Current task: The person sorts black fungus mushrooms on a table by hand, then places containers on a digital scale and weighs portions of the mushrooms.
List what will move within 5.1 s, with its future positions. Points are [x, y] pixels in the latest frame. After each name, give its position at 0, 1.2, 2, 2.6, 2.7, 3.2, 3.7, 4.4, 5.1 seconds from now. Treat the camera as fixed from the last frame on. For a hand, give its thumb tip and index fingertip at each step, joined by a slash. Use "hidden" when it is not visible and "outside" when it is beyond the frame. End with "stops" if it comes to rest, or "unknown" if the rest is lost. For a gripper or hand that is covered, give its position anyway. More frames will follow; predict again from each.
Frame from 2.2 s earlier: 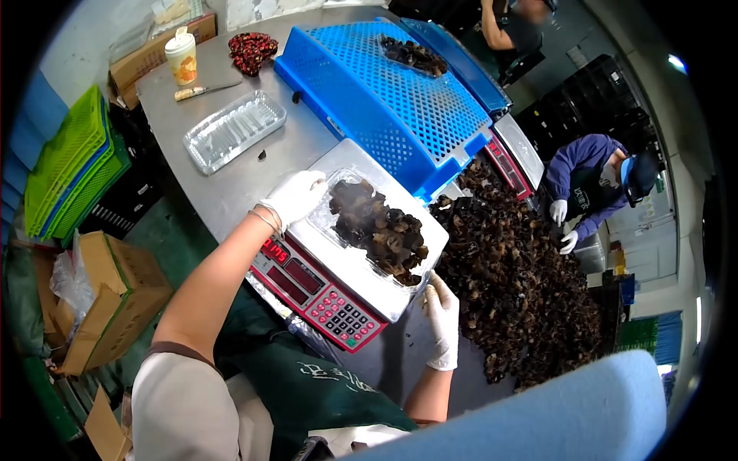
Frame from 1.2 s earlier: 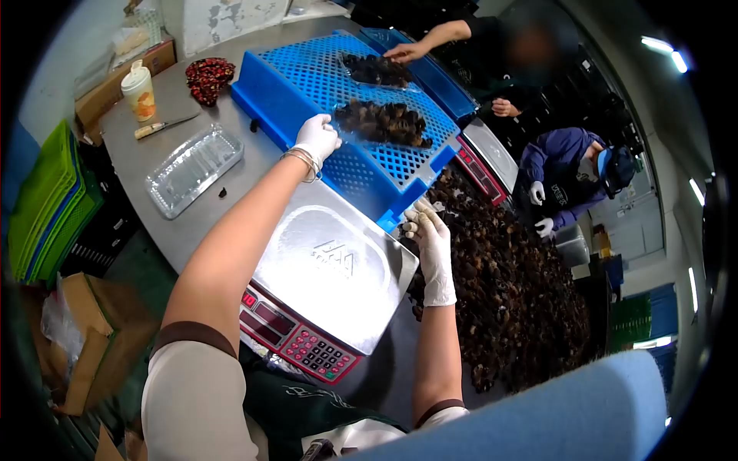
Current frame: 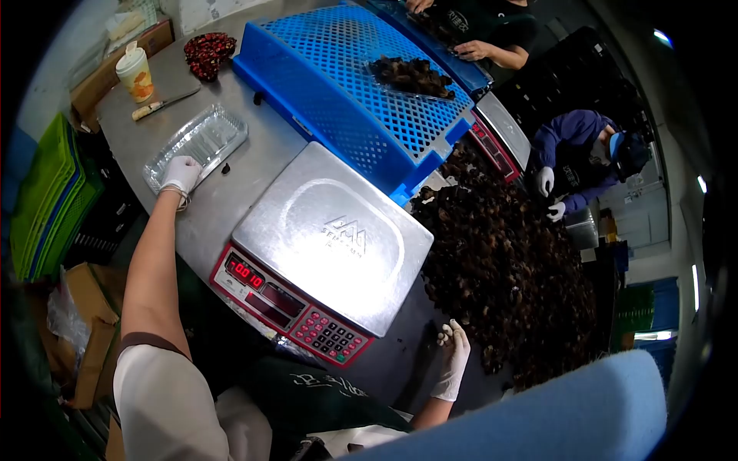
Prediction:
clear plastic tray: [197, 148] [313, 222] stops
handful of black fungus: hidden hidden [438, 288] [425, 338] [427, 345] [406, 337] [412, 348] stops
left hand: [197, 167]/[197, 173] [470, 293]/[468, 260] [440, 312]/[442, 283] [418, 355]/[432, 339] [410, 366]/[426, 354] [392, 377]/[401, 370] [387, 390]/[394, 384] [387, 391]/[392, 386] [387, 394]/[389, 389]
right hand: [456, 330]/[452, 321] [470, 371]/[469, 363] [462, 349]/[475, 341] [424, 366]/[435, 350] [429, 370]/[437, 360] [409, 292]/[417, 276] [434, 343]/[432, 339] [429, 292]/[434, 282] [422, 286]/[426, 287]

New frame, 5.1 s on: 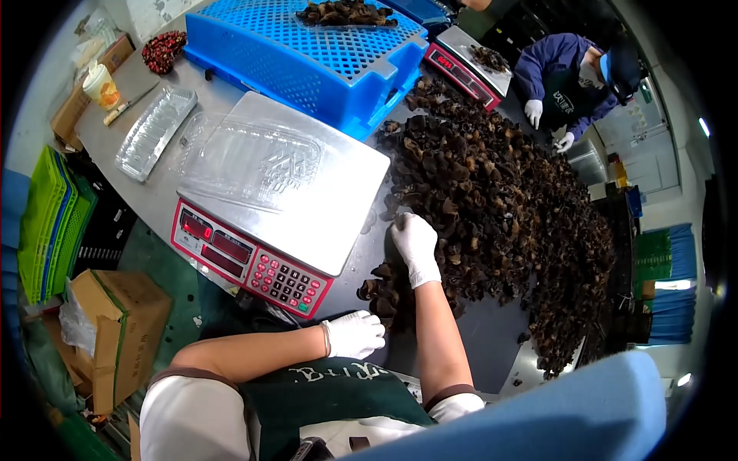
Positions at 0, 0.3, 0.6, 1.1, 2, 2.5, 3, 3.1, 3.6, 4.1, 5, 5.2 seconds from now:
handful of black fungus: [389, 290] [389, 290] [389, 290] [406, 294] [413, 299] [406, 301] [411, 293] [411, 291] [399, 308] [401, 301] [405, 300] [410, 297]
left hand: [369, 351]/[371, 345] [370, 362]/[370, 357] [372, 368]/[376, 363] [395, 317]/[410, 280] [394, 293]/[406, 263] [395, 276]/[415, 257] [420, 321]/[444, 283] [423, 327]/[447, 285] [388, 280]/[400, 265] [374, 265]/[382, 254] [377, 293]/[388, 263] [377, 303]/[387, 269]
right hand: [396, 223]/[401, 224] [402, 228]/[407, 227] [469, 283]/[472, 282] [479, 386]/[489, 381] [454, 329]/[473, 316] [431, 312]/[437, 302] [418, 317]/[425, 300] [424, 320]/[429, 305] [393, 322]/[403, 303] [406, 297]/[415, 279] [416, 255]/[424, 238] [430, 254]/[435, 235]

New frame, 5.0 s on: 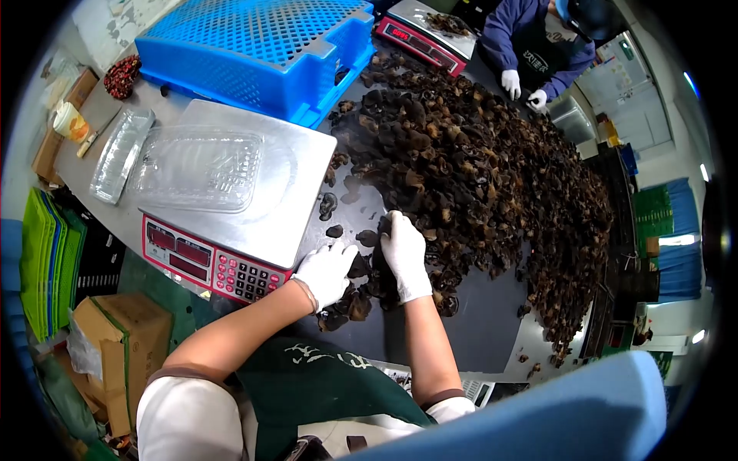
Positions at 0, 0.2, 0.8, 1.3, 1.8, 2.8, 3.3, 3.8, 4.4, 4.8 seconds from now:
handful of black fungus: [362, 286] [360, 282] [350, 286] [350, 286] [350, 286] [370, 291] [371, 295] [379, 297] [373, 294] [373, 294]
left hand: [344, 281]/[351, 247] [342, 291]/[349, 254] [319, 337]/[318, 322] [338, 334]/[337, 322] [318, 317]/[320, 294] [343, 262]/[366, 233] [351, 254]/[355, 240] [388, 280]/[388, 260] [359, 232]/[363, 216] [361, 221]/[361, 202]
right hand: [386, 235]/[391, 217] [397, 233]/[399, 212] [375, 217]/[373, 215] [334, 245]/[332, 240] [438, 278]/[440, 270] [388, 308]/[391, 292] [491, 316]/[487, 309] [419, 305]/[419, 299] [452, 297]/[453, 295] [534, 349]/[535, 343]

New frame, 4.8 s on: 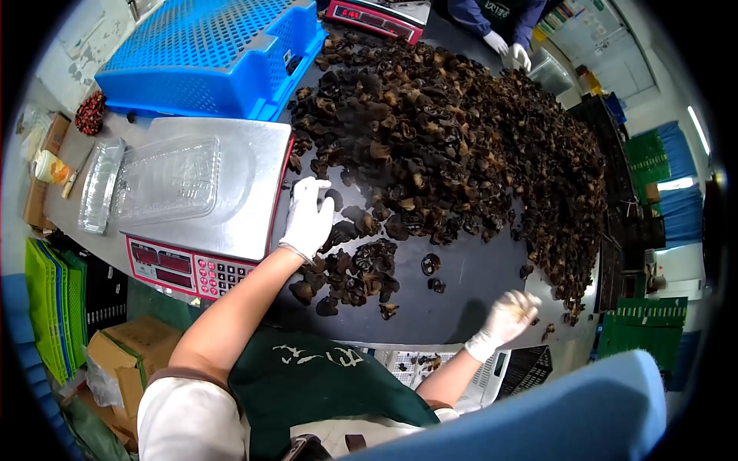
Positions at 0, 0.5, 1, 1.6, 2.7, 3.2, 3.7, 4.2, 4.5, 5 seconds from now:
clear plastic tray: [166, 179] [166, 179] [166, 179] [166, 179] [166, 179] [178, 176] [202, 180] [188, 188] stops
handful of black fungus: [354, 273] [355, 272] [354, 270] [356, 269] [152, 162] [187, 169] [225, 178] [215, 178] [215, 178] [199, 187]
left hand: [329, 202]/[327, 183] [334, 243]/[348, 234] [319, 244]/[332, 233] [345, 304]/[326, 241] [137, 171]/[125, 146] [156, 201]/[144, 148] [180, 221]/[161, 143] [302, 332]/[310, 313] [312, 310]/[321, 301] [142, 198]/[141, 180]
right hand: [540, 310]/[539, 303] [396, 259]/[398, 247] [379, 299]/[378, 279] [346, 311]/[384, 263] [134, 194]/[123, 155] [165, 210]/[159, 143] [214, 200]/[215, 140] [321, 265]/[309, 252] [336, 235]/[332, 223] [188, 195]/[172, 171]

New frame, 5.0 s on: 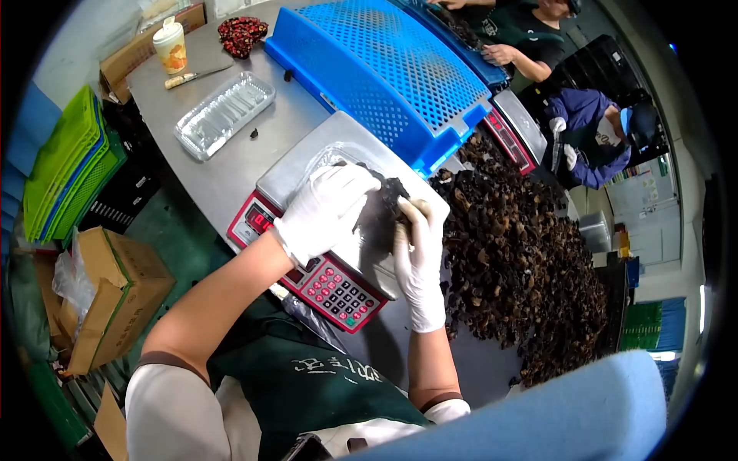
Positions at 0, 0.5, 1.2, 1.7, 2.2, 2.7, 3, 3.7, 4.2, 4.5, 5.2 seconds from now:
clear plastic tray: [360, 213] [360, 213] [382, 182] [403, 83] [396, 38] stops
clear plastic tray: [225, 115] [225, 115] [225, 115] [225, 115] [225, 115] [230, 112] [227, 118] [349, 193] [343, 188] stops
handful of black fungus: [377, 213] [368, 201] [383, 178] [403, 81] [404, 27] hidden hidden hidden hidden hidden hidden
handful of black fungus: hidden hidden hidden hidden hidden hidden hidden hidden [454, 329] [447, 333] [438, 336]
left hand: [362, 200]/[375, 188] [302, 137]/[315, 128] [314, 156]/[321, 158] [352, 69]/[355, 68] [258, 68]/[254, 70] [234, 128]/[231, 128] [226, 126]/[224, 132] [317, 215]/[326, 202] [455, 309]/[468, 295] [432, 321]/[446, 314] [432, 329]/[442, 328]
right hand: [399, 228]/[403, 202] [437, 250]/[449, 222] [436, 230]/[441, 217] [464, 133]/[463, 130] [490, 223]/[486, 213] [493, 308]/[487, 298] [476, 325]/[474, 317] [412, 255]/[421, 246] [475, 315]/[491, 307] [433, 346]/[450, 330] [432, 353]/[443, 340]

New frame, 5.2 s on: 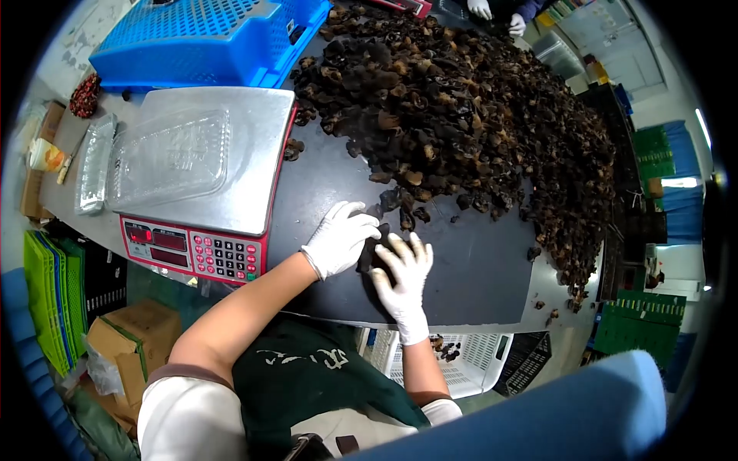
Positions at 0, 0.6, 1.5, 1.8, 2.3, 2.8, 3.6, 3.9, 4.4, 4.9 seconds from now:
handful of black fungus: [375, 245] [378, 244] [367, 248] [387, 244] [382, 238] [385, 232] [197, 151] [199, 151] [181, 155] [181, 155]
left hand: [363, 240]/[375, 233] [364, 186]/[376, 175] [368, 213]/[383, 202] [357, 287]/[356, 215] [363, 263]/[379, 192] [371, 235]/[386, 209] [153, 172]/[163, 134] [143, 175]/[149, 109] [349, 294]/[370, 264] [353, 278]/[363, 268]
right hand: [378, 269]/[380, 249] [436, 201]/[440, 195] [395, 230]/[391, 215] [418, 277]/[455, 242] [369, 269]/[405, 208] [377, 236]/[385, 215] [173, 172]/[165, 129] [269, 174]/[281, 125] [379, 255]/[390, 231] [379, 245]/[395, 225]

